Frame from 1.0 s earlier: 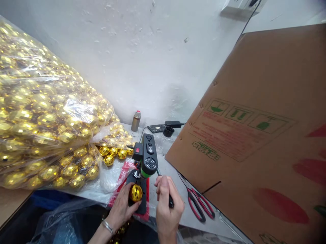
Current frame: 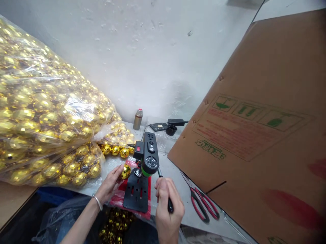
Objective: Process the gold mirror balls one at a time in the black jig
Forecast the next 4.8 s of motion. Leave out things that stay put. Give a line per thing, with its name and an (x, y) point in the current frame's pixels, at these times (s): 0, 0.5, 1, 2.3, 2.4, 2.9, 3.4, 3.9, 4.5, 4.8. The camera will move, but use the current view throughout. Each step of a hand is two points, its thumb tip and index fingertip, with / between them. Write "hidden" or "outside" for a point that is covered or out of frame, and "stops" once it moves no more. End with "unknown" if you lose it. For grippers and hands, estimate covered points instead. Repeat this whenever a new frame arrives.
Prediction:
gold mirror ball: (125, 172) (133, 182) (138, 188) (139, 187) (139, 187) (139, 187) (139, 188) hidden hidden hidden
gold mirror ball: (124, 152) (124, 152) (124, 152) (124, 152) (124, 152) (124, 152) (124, 152) (127, 153) (125, 165) (130, 177)
jig lever with black grip: (167, 198) (166, 200) (165, 202) (160, 206) (160, 207) (159, 208) (168, 198) (163, 203) (164, 202) (166, 200)
left hand: (124, 164)/(128, 168) (135, 184)/(132, 174) (138, 196)/(138, 181) (138, 196)/(140, 181) (138, 196)/(141, 181) (139, 195)/(140, 181) (140, 198)/(141, 182) (129, 160)/(130, 153) (128, 168)/(127, 162) (133, 184)/(130, 174)
right hand: (162, 182)/(155, 196) (161, 186)/(155, 197) (161, 189)/(153, 200) (158, 200)/(148, 208) (158, 201)/(149, 208) (157, 202)/(149, 209) (162, 186)/(154, 196) (160, 190)/(151, 200) (160, 189)/(152, 202) (162, 188)/(154, 201)

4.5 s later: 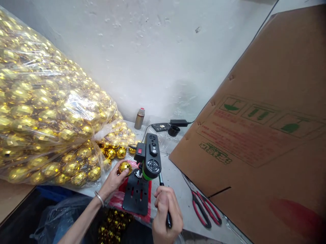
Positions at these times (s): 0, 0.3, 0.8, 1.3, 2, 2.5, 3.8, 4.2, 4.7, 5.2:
gold mirror ball: (125, 169) (131, 182) (138, 187) (141, 187) (139, 187) (138, 188) hidden hidden hidden hidden
gold mirror ball: (121, 153) (121, 153) (121, 153) (121, 153) (121, 153) (121, 153) (123, 150) (129, 181) (139, 189) (141, 185)
jig lever with black grip: (166, 209) (168, 207) (167, 209) (165, 211) (161, 214) (160, 213) (164, 208) (171, 201) (169, 206) (162, 214)
left hand: (128, 169)/(128, 162) (133, 185)/(130, 175) (136, 195)/(138, 181) (140, 198)/(140, 185) (140, 198)/(140, 183) (141, 197)/(142, 182) (126, 157)/(129, 153) (129, 178)/(128, 173) (139, 195)/(139, 180) (141, 198)/(140, 185)
right hand: (162, 194)/(153, 208) (164, 194)/(155, 207) (163, 195)/(156, 208) (161, 200)/(153, 213) (158, 207)/(149, 212) (157, 208)/(148, 213) (160, 197)/(153, 209) (166, 183)/(159, 200) (165, 191)/(155, 202) (159, 204)/(150, 214)

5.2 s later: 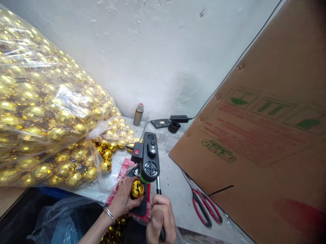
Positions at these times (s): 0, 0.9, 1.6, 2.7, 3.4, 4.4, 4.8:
gold mirror ball: (106, 167) (106, 167) (106, 167) (116, 177) (133, 185) (137, 191) (138, 187)
jig lever with black grip: (161, 218) (160, 218) (153, 215) (161, 215) (161, 216) (169, 215) (169, 214)
left hand: (140, 197)/(139, 183) (139, 197)/(140, 182) (139, 192)/(137, 179) (120, 177)/(118, 164) (135, 189)/(132, 174) (137, 199)/(137, 182) (140, 194)/(138, 180)
right hand: (158, 208)/(148, 218) (159, 210)/(147, 217) (153, 212)/(144, 215) (156, 202)/(149, 215) (157, 204)/(149, 216) (163, 196)/(154, 209) (163, 199)/(154, 210)

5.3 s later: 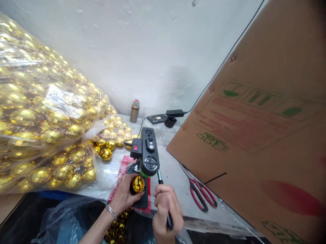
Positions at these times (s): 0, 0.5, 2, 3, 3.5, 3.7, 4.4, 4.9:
gold mirror ball: (106, 154) (106, 154) (106, 154) (117, 167) (124, 175) (131, 181) (137, 184) (138, 185)
jig lever with black grip: (166, 209) (162, 210) (155, 206) (162, 205) (170, 197) (170, 200) (166, 206) (160, 208)
left hand: (140, 191)/(138, 177) (140, 191)/(138, 177) (140, 189)/(138, 176) (114, 148)/(110, 151) (126, 169)/(127, 166) (134, 182)/(131, 170) (140, 188)/(138, 175) (141, 190)/(139, 176)
right hand: (160, 197)/(153, 208) (159, 202)/(149, 207) (154, 202)/(145, 204) (160, 192)/(152, 202) (165, 180)/(158, 196) (164, 182)/(157, 197) (161, 193)/(153, 203) (158, 200)/(149, 206)

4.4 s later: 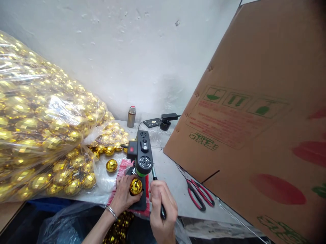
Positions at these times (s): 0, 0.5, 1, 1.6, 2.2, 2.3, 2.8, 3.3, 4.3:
gold mirror ball: (135, 186) (136, 186) (136, 186) (136, 186) (136, 187) (136, 191) (125, 206) hidden hidden
gold mirror ball: (112, 165) (112, 165) (112, 165) (112, 165) (112, 165) (112, 165) (113, 163) (124, 180) (136, 186)
jig lever with black grip: (160, 201) (157, 206) (156, 206) (155, 204) (159, 200) (161, 194) (157, 201) stops
left hand: (139, 192)/(137, 179) (140, 193)/(137, 180) (140, 194)/(138, 181) (138, 191)/(137, 179) (138, 192)/(136, 178) (136, 200)/(133, 181) (117, 161)/(113, 157) (127, 179)/(124, 171) (138, 190)/(137, 179)
right hand: (155, 190)/(149, 199) (154, 199)/(146, 205) (153, 201)/(145, 205) (153, 199)/(144, 202) (155, 190)/(147, 198) (155, 182)/(149, 192) (153, 189)/(147, 200) (153, 189)/(147, 200) (154, 193)/(148, 203)

